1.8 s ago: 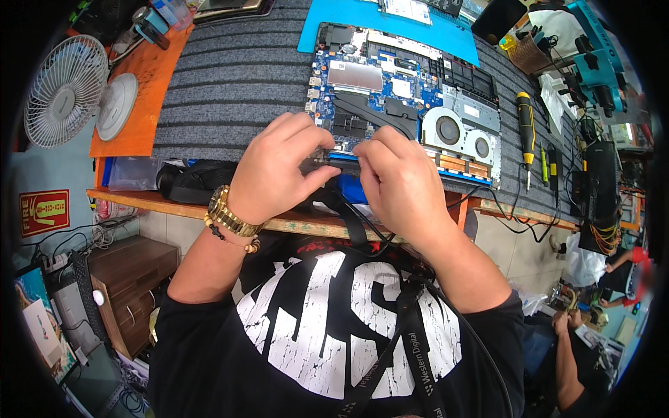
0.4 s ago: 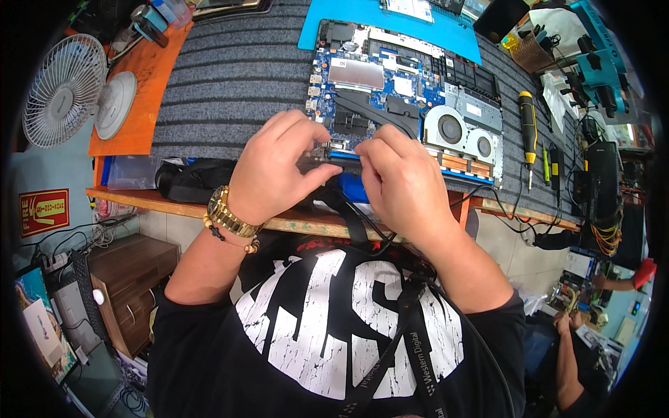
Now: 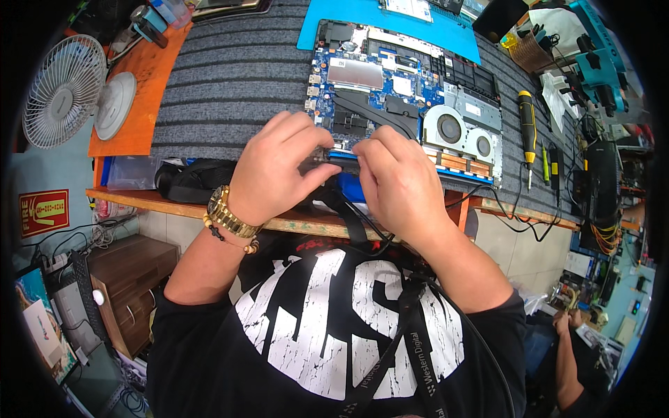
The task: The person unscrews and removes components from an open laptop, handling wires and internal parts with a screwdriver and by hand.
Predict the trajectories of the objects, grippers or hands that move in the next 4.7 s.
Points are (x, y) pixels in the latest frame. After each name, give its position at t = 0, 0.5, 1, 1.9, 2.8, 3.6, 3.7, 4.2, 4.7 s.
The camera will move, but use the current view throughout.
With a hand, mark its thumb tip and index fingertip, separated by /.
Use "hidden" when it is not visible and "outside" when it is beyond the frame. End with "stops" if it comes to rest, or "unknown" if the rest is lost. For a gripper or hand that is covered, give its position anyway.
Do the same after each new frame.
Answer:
left hand: (333, 169)/(327, 146) (334, 168)/(330, 147) (336, 172)/(325, 144) (330, 169)/(324, 144) (329, 170)/(322, 147) (322, 158)/(317, 148) stops
right hand: (370, 168)/(365, 159) (370, 166)/(367, 157) (376, 169)/(371, 158) (374, 176)/(374, 172) (366, 183)/(362, 175) (381, 165)/(385, 158) (383, 162)/(386, 158) (373, 159)/(375, 156) (370, 156)/(373, 154)

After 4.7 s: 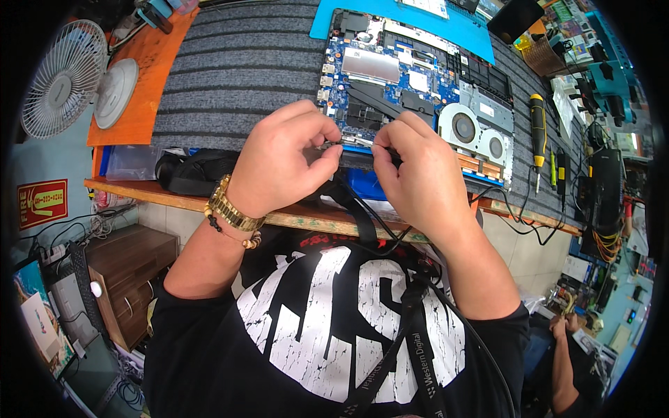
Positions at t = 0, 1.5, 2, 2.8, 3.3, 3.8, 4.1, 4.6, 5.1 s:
thin black laptop cable with silver connector: (358, 143) (360, 144) (358, 144) (356, 142) (359, 140) (357, 129) (363, 128) (356, 146) (356, 146)
left hand: (336, 150)/(332, 140) (335, 150)/(329, 141) (333, 150)/(325, 143) (335, 150)/(328, 141) (336, 151)/(339, 138) (375, 139)/(385, 127) (377, 137)/(389, 130) (326, 132)/(324, 124) (288, 79)/(288, 71)
right hand: (385, 150)/(388, 148) (389, 156)/(394, 149) (389, 152)/(391, 145) (386, 152)/(389, 148) (391, 153)/(393, 150) (440, 144)/(443, 141) (445, 148)/(450, 148) (437, 163)/(443, 159) (567, 162)/(568, 161)

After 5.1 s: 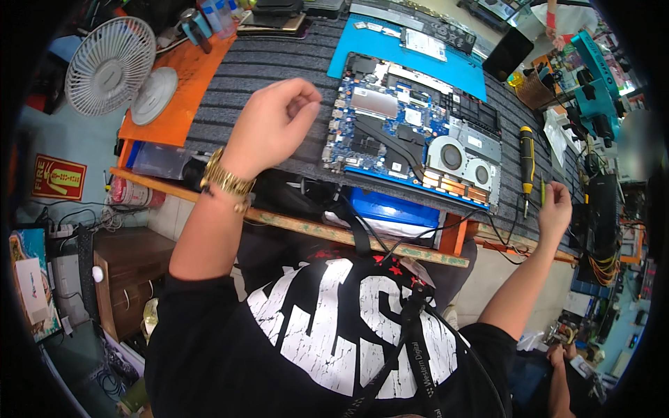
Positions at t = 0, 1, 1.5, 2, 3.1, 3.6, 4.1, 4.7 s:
yellow and black electric screwdriver: (527, 162) (529, 154) (578, 115) (448, 31) (389, 86) stops
left hand: (316, 107)/(316, 101) (351, 48)/(348, 47) (339, 57)/(333, 58) (340, 82)/(332, 85) (339, 91)/(330, 93) (336, 87)/(328, 88) (337, 88)/(325, 90) (335, 89)/(320, 95)
right hand: (552, 186)/(552, 185) (527, 149)/(537, 153) (586, 99)/(569, 88) (421, 4)/(423, 6) (324, 80)/(339, 74) (305, 103)/(317, 77) stops

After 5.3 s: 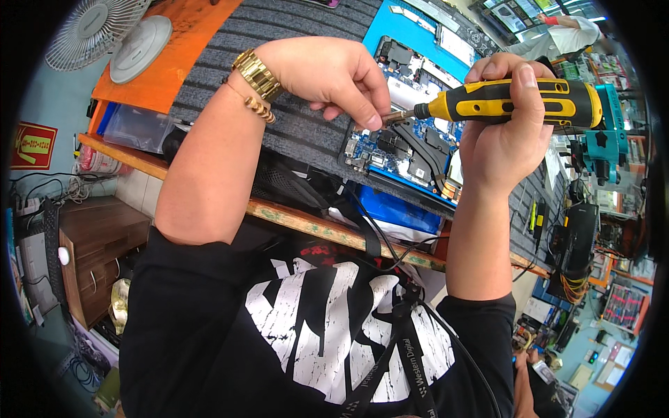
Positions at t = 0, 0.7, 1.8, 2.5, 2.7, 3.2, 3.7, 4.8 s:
yellow and black electric screwdriver: (502, 103) (482, 121) (461, 118) (446, 113) (450, 112) (453, 113) (455, 115) (533, 115)
left hand: (372, 128)/(371, 121) (383, 79)/(356, 91) (379, 79)/(352, 82) (373, 79)/(353, 82) (377, 82)/(354, 84) (376, 83)/(356, 85) (381, 69)/(349, 86) (416, 109)/(406, 116)
right hand: (522, 70)/(517, 65) (479, 91)/(488, 82) (435, 96)/(452, 87) (362, 126)/(394, 95) (372, 122)/(403, 93) (374, 123)/(405, 92) (374, 121)/(408, 93) (570, 104)/(552, 92)

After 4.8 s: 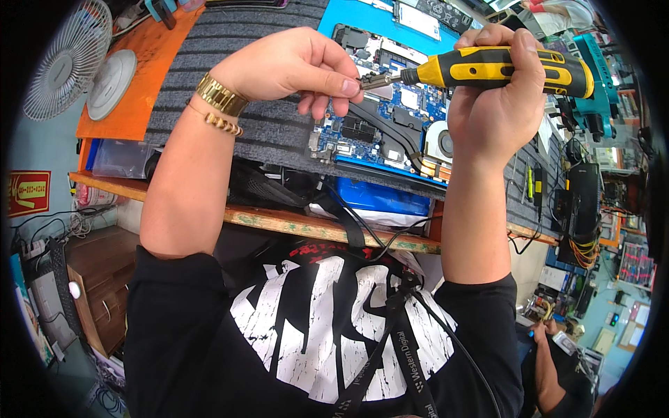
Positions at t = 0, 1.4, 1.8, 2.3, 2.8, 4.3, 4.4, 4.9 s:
yellow and black electric screwdriver: (491, 69) (571, 198) (576, 197) (574, 181) (574, 163) (577, 179) stops
left hand: (356, 92)/(352, 101) (341, 33)/(337, 34) (338, 25)/(334, 28) (339, 20)/(335, 23) (345, 19)/(340, 23) (371, 2)/(363, 7) outside/(371, 4) (454, 19)/(446, 13)
right hand: (533, 47)/(508, 38) (573, 183)/(575, 184) (580, 184)/(583, 186) (569, 163)/(574, 165) (569, 156)/(574, 143) (567, 164)/(575, 156) (564, 167)/(572, 167) (568, 166)/(574, 169)

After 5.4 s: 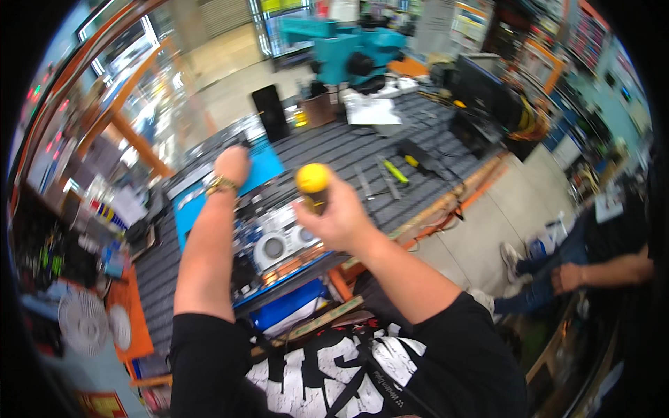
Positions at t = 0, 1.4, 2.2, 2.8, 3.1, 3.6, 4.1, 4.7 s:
yellow and black electric screwdriver: (315, 190) (396, 172) (378, 192) (378, 191) (379, 193) (376, 201) stops
left hand: (243, 163)/(240, 162) (273, 183)/(269, 193) (244, 164)/(245, 163) (244, 163)/(241, 162) (247, 200)/(243, 197) (189, 260)/(189, 260) (207, 264)/(206, 262) unknown
right hand: (289, 209)/(294, 187) (398, 145)/(393, 156) (378, 167)/(373, 182) (376, 167)/(372, 181) (378, 169)/(372, 183) (380, 175)/(370, 190) (376, 166)/(365, 184) (376, 169)/(365, 187)

